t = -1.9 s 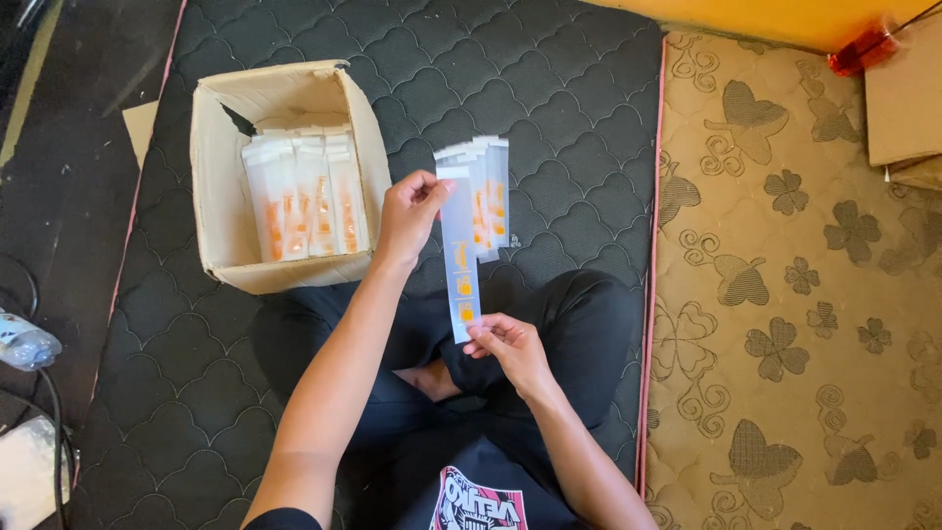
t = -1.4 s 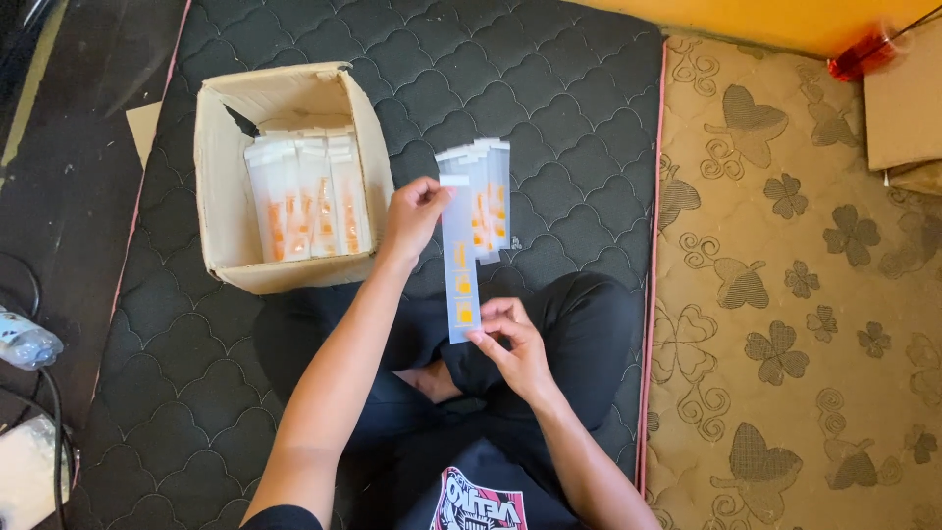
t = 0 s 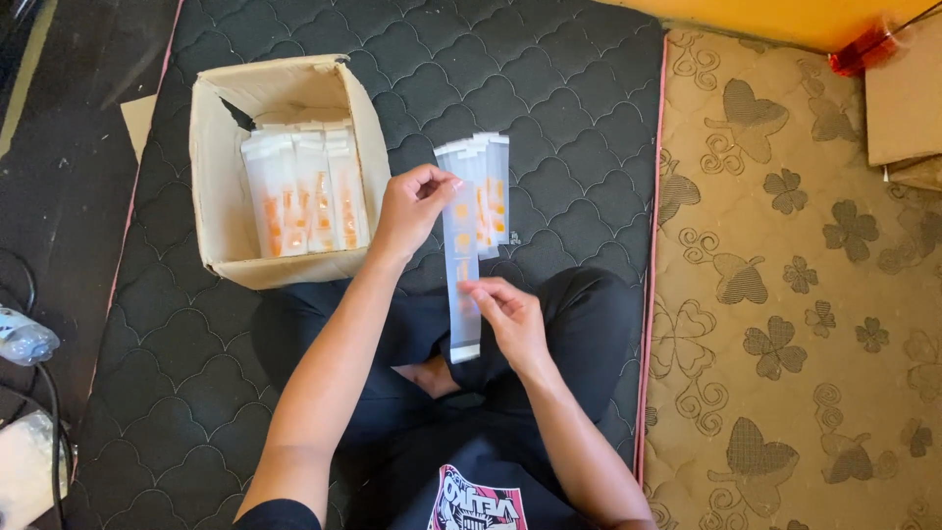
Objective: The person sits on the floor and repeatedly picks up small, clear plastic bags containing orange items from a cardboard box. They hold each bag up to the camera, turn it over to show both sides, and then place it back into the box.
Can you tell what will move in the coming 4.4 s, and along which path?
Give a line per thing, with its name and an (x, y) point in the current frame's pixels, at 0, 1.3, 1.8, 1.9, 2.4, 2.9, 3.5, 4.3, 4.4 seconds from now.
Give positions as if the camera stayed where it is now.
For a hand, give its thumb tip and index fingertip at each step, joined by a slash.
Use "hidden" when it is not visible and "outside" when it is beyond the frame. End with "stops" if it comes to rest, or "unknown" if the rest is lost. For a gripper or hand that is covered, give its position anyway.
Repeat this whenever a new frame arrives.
clear plastic sleeve with orange print: (462, 271) (466, 269) (484, 256) (495, 259) (518, 290) (467, 262) (467, 258) (473, 259) (478, 261)
left hand: (458, 186)/(461, 185) (458, 184)/(459, 184) (431, 198)/(434, 196) (422, 216)/(425, 214) (445, 281)/(446, 279) (385, 263)/(386, 260) (382, 259)/(386, 258) (389, 267)/(391, 266) (395, 280)/(394, 277)
right hand: (469, 292)/(460, 288) (480, 335)/(471, 331) (517, 308)/(536, 303) (539, 296)/(562, 281) (449, 282)/(451, 289) (513, 258)/(520, 259) (520, 252)/(526, 249) (523, 246)/(529, 241) (526, 239)/(530, 235)

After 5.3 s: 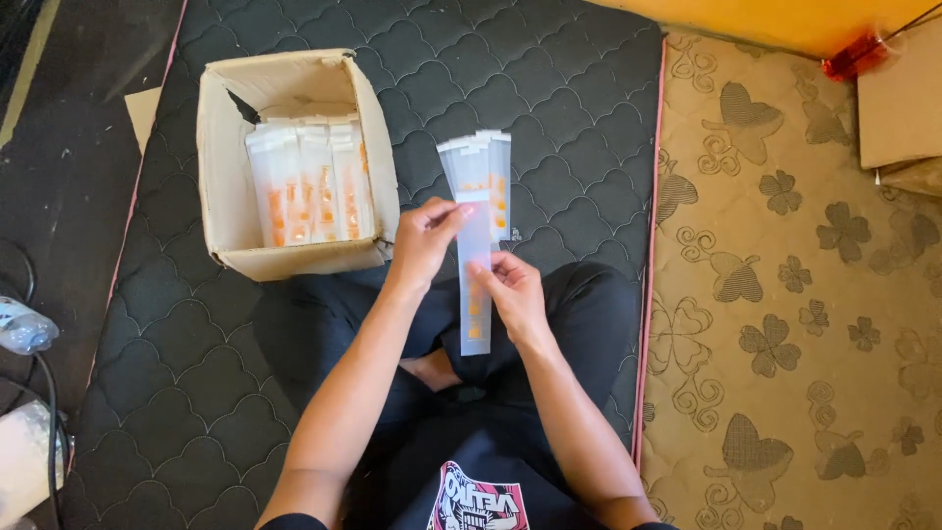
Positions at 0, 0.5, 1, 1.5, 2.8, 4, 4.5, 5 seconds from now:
clear plastic sleeve with orange print: (474, 272) (457, 255) (461, 255) (463, 255) (447, 257) stops
left hand: (473, 206)/(472, 214) (450, 188)/(453, 191) (454, 188)/(455, 190) (457, 187)/(457, 190) (417, 263)/(405, 280) (394, 250)/(390, 252) stops
right hand: (472, 265)/(476, 265) (467, 332)/(467, 331) (470, 332)/(470, 329) (474, 330)/(474, 327) (463, 272)/(450, 273) (525, 247)/(528, 247) stops

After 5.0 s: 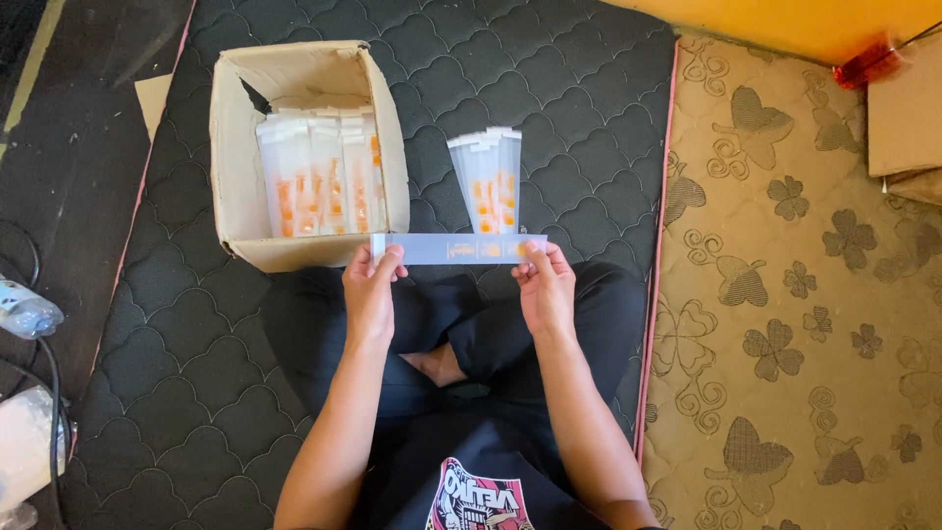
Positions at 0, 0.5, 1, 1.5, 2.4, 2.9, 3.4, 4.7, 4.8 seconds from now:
clear plastic sleeve with orange print: (459, 249) (501, 273) (488, 276) (475, 280) (477, 280) (480, 273) (515, 279) (491, 265) (490, 265)
left hand: (401, 245)/(397, 247) (468, 306)/(467, 278) (485, 222)/(486, 228) (472, 201)/(472, 209) (476, 202)/(475, 211) (459, 205)/(460, 207) (441, 271)/(443, 266) (415, 264)/(417, 262) (415, 265)/(417, 262)
right hand: (531, 245)/(533, 246) (507, 236)/(515, 229) (484, 269)/(501, 234) (477, 335)/(488, 303) (479, 335)/(489, 306) (498, 321)/(500, 312) (511, 288)/(518, 290) (544, 259)/(551, 255) (544, 260)/(550, 255)

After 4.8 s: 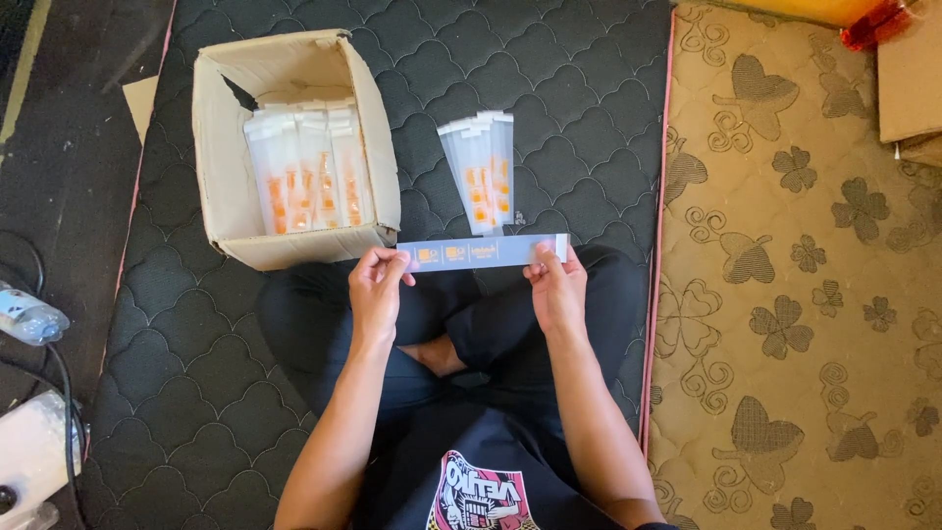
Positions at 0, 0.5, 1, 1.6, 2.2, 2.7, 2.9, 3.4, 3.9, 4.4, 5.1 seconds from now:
clear plastic sleeve with orange print: (483, 253) (481, 252) (482, 252) (507, 260) (474, 269) (470, 264) (472, 264) (473, 264) (474, 265) (473, 281) (489, 270)
left hand: (407, 257)/(408, 254) (404, 254)/(406, 253) (406, 256)/(407, 254) (472, 286)/(470, 266) (465, 209)/(468, 215) (461, 199)/(464, 203) (463, 199)/(464, 202) (465, 198)/(467, 201) (467, 197)/(467, 199) (466, 217)/(467, 221) (492, 230)/(490, 228)
right hand: (538, 246)/(543, 241) (536, 245)/(542, 239) (538, 246)/(544, 240) (511, 232)/(525, 211) (476, 281)/(483, 258) (479, 324)/(481, 314) (479, 324)/(480, 313) (479, 322)/(479, 310) (480, 322)/(476, 317) (482, 334)/(481, 335) (506, 252)/(487, 251)

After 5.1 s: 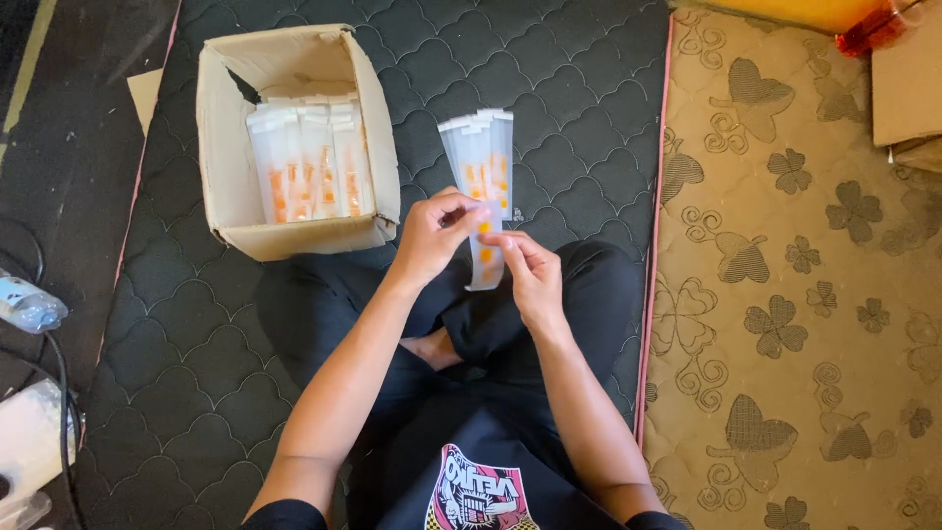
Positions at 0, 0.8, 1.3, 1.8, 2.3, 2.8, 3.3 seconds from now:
clear plastic sleeve with orange print: (486, 256) (472, 262) (472, 260) (472, 262) (484, 242) (524, 235) (488, 237)
left hand: (489, 217)/(487, 215) (473, 191)/(473, 191) (472, 188)/(471, 187) (472, 189)/(474, 189) (430, 201)/(429, 201) (489, 302)/(487, 280) (480, 183)/(479, 192)
right hand: (502, 238)/(484, 237) (484, 318)/(470, 319) (484, 318)/(469, 317) (477, 323)/(470, 317) (527, 281)/(534, 273) (554, 194)/(555, 195) (487, 225)/(499, 209)

